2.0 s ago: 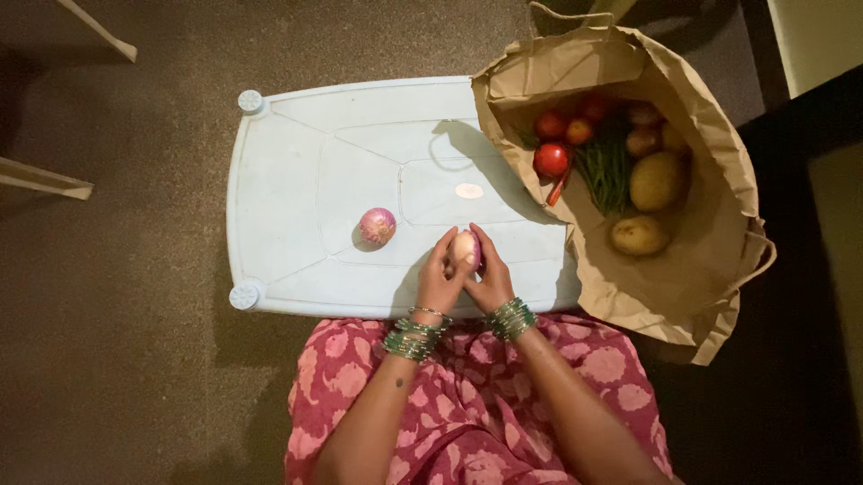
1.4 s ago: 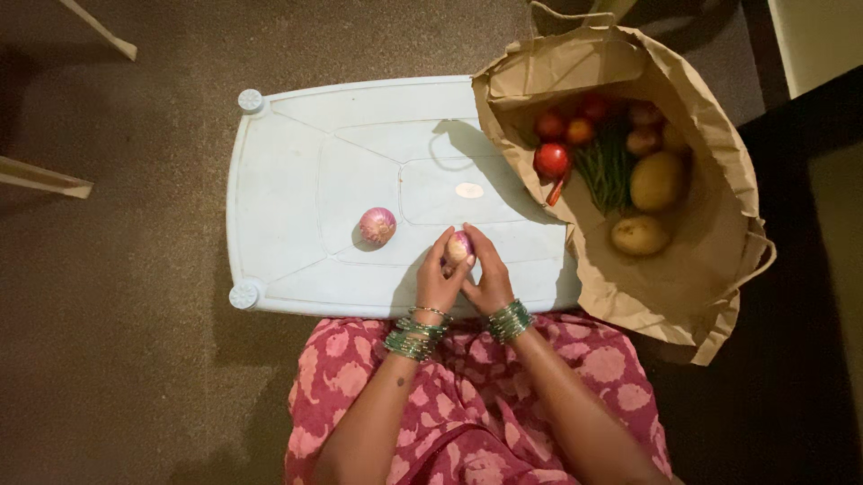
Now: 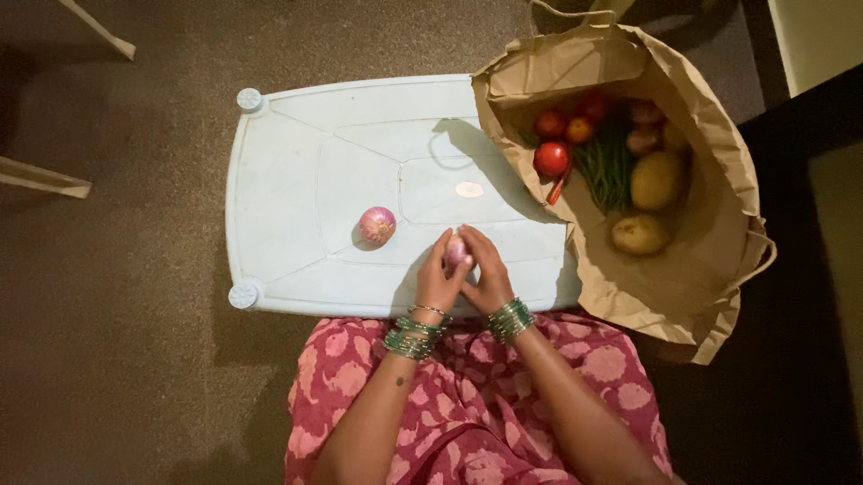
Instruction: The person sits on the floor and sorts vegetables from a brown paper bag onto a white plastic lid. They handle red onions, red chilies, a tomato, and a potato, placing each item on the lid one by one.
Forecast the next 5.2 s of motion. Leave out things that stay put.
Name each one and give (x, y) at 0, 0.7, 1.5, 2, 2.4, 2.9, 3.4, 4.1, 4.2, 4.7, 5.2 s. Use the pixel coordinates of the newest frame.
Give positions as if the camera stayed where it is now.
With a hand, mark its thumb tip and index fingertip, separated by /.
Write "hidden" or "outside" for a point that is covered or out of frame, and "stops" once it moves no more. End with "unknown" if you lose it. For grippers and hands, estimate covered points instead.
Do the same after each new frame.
left hand: (469, 260)/(449, 229) (472, 265)/(454, 227) (467, 264)/(452, 229) (465, 266)/(450, 230) (466, 265)/(451, 230) (465, 263)/(448, 230) (463, 265)/(450, 228) (474, 267)/(458, 233) (474, 263)/(457, 231) (453, 245)/(455, 238) (475, 251)/(460, 240)
right hand: (455, 274)/(461, 228) (455, 274)/(467, 224) (459, 274)/(459, 232) (455, 280)/(454, 237) (455, 277)/(459, 234) (458, 281)/(456, 235) (460, 280)/(460, 233) (456, 279)/(468, 229) (456, 278)/(470, 228) (466, 254)/(461, 235) (478, 245)/(466, 240)

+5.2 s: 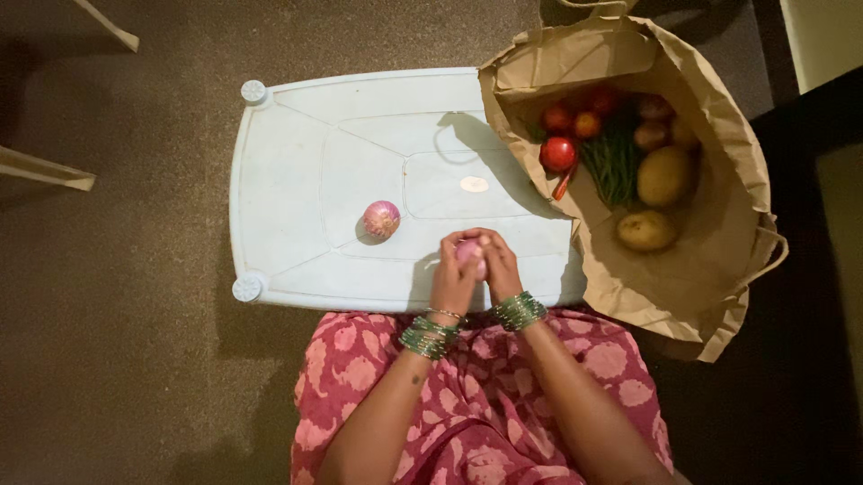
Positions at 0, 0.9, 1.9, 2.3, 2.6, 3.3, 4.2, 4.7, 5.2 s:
left hand: (478, 246)/(463, 235) (447, 238)/(459, 248) (439, 239)/(464, 243) (483, 252)/(470, 252) (448, 238)/(463, 244) (486, 254)/(484, 242) (474, 248)/(478, 249) (452, 240)/(458, 246) (465, 245)/(466, 235)
right hand: (481, 240)/(469, 236) (469, 250)/(457, 239) (459, 258)/(453, 232) (491, 239)/(470, 243) (468, 252)/(458, 230) (515, 231)/(491, 235) (504, 233)/(481, 235) (484, 242)/(472, 236) (477, 245)/(467, 235)

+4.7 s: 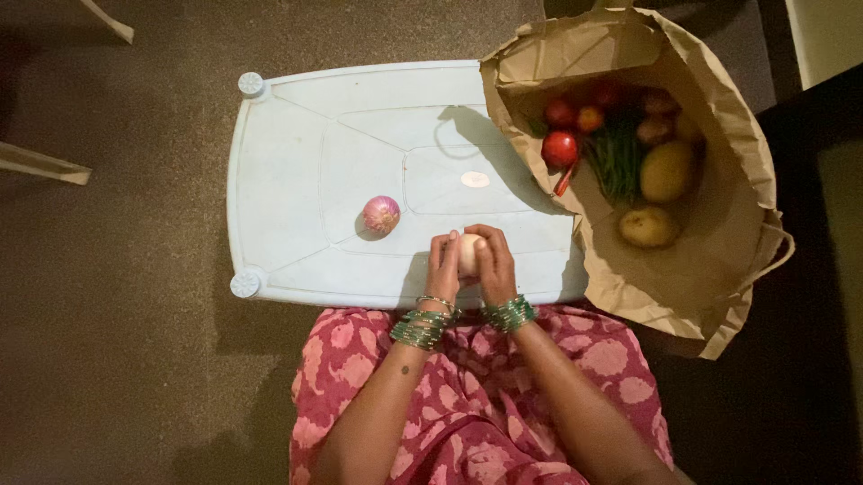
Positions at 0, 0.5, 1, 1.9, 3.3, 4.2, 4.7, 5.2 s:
red onion: (469, 255) (470, 252) (457, 235) (462, 234) (472, 255) (469, 247) (468, 243) (421, 244)
left hand: (451, 236)/(457, 242) (464, 241)/(465, 231) (468, 241)/(446, 213) (474, 242)/(451, 211) (469, 240)/(464, 236) (448, 235)/(461, 246) (444, 236)/(452, 224) (417, 246)/(402, 224)
right hand: (483, 238)/(472, 232) (477, 240)/(467, 230) (450, 266)/(471, 213) (453, 263)/(474, 212) (500, 232)/(480, 250) (496, 235)/(472, 236) (477, 245)/(481, 225) (436, 249)/(434, 230)

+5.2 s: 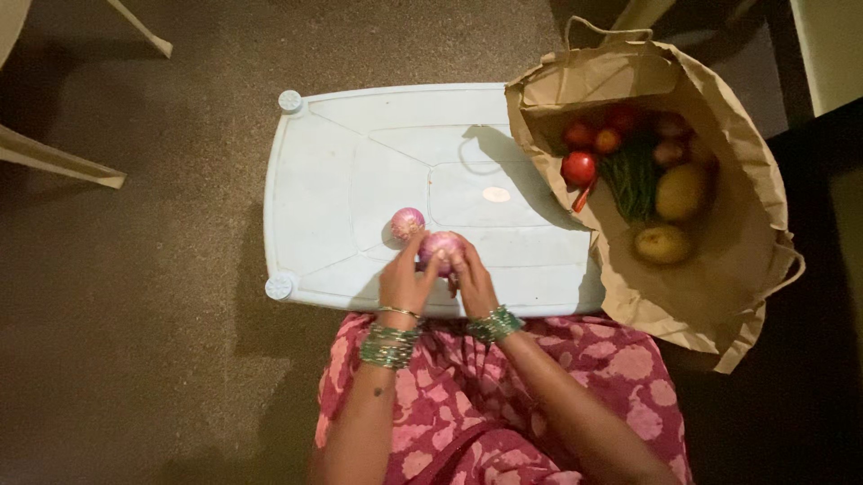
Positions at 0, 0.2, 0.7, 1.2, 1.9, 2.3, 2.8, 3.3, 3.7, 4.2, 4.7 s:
red onion: (441, 252) (404, 250) (370, 251) stops
pair of red chilies: (584, 197) (584, 197) (584, 197) (584, 197) (584, 197) (584, 197) (584, 197) (590, 195) (603, 195) (616, 202) (672, 166)
left hand: (439, 253)/(425, 231) (401, 252)/(390, 233) (365, 251)/(354, 237) (370, 252)/(350, 231) (373, 251)/(346, 228) (376, 245)/(356, 211) (543, 227)/(540, 204) (598, 218)/(592, 214) (590, 232)/(593, 218) (586, 236)/(595, 234) (600, 215)/(608, 210)
right hand: (456, 257)/(455, 239) (413, 261)/(422, 240) (388, 277)/(386, 235) (394, 282)/(379, 242) (402, 284)/(385, 246) (431, 272)/(414, 236) (605, 218)/(607, 201) (601, 211)/(604, 189) (605, 200)/(609, 197) (604, 206)/(612, 216) (671, 173)/(679, 163)

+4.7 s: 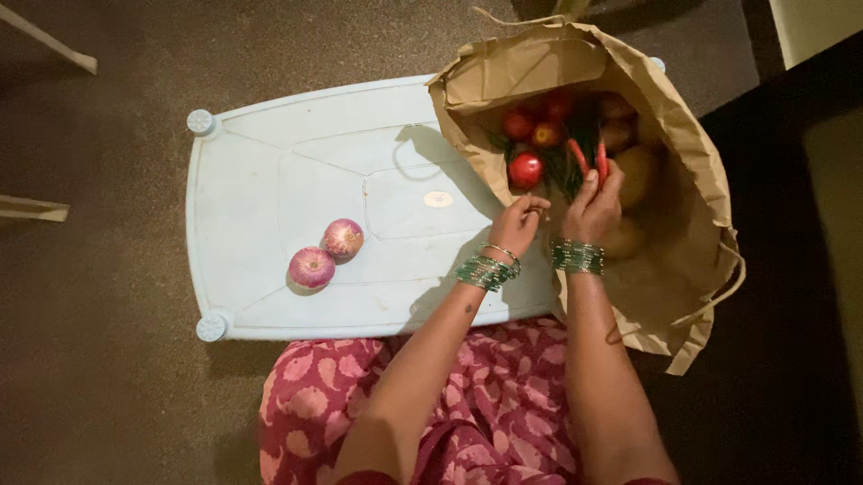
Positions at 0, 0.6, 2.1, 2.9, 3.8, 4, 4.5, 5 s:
pair of red chilies: (591, 163) (441, 242) (421, 287) (421, 288) (393, 247) (383, 248) (414, 262) (434, 269)
left hand: (536, 212)/(545, 206) (415, 219)/(437, 209) (399, 240)/(424, 248) (398, 242)/(421, 249) (388, 238)/(408, 233) (381, 236)/(397, 234) (411, 249)/(429, 268) (429, 261)/(441, 248)
right hand: (594, 169)/(603, 155) (454, 243)/(446, 246) (417, 251)/(411, 281) (411, 261)/(401, 282) (404, 264)/(407, 289) (398, 280)/(410, 303) (434, 242)/(416, 245) (443, 228)/(420, 253)

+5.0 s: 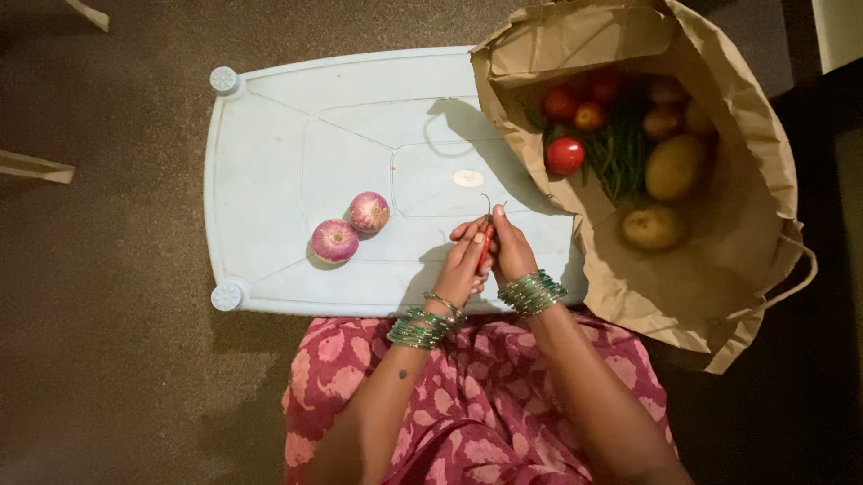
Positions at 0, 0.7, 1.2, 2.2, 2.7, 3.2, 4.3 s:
pair of red chilies: (485, 247) (485, 246) (491, 238) (464, 257) (460, 252) (441, 230) (422, 208)
left hand: (478, 238)/(490, 226) (482, 235)/(499, 246) (492, 247)/(495, 248) (445, 220)/(470, 232) (444, 212)/(463, 222) (424, 208)/(447, 212) (426, 208)/(443, 212)
right hand: (499, 204)/(471, 229) (497, 208)/(474, 226) (498, 205)/(482, 221) (461, 228)/(462, 260) (458, 234)/(458, 259) (456, 243)/(454, 267) (452, 269)/(457, 282)

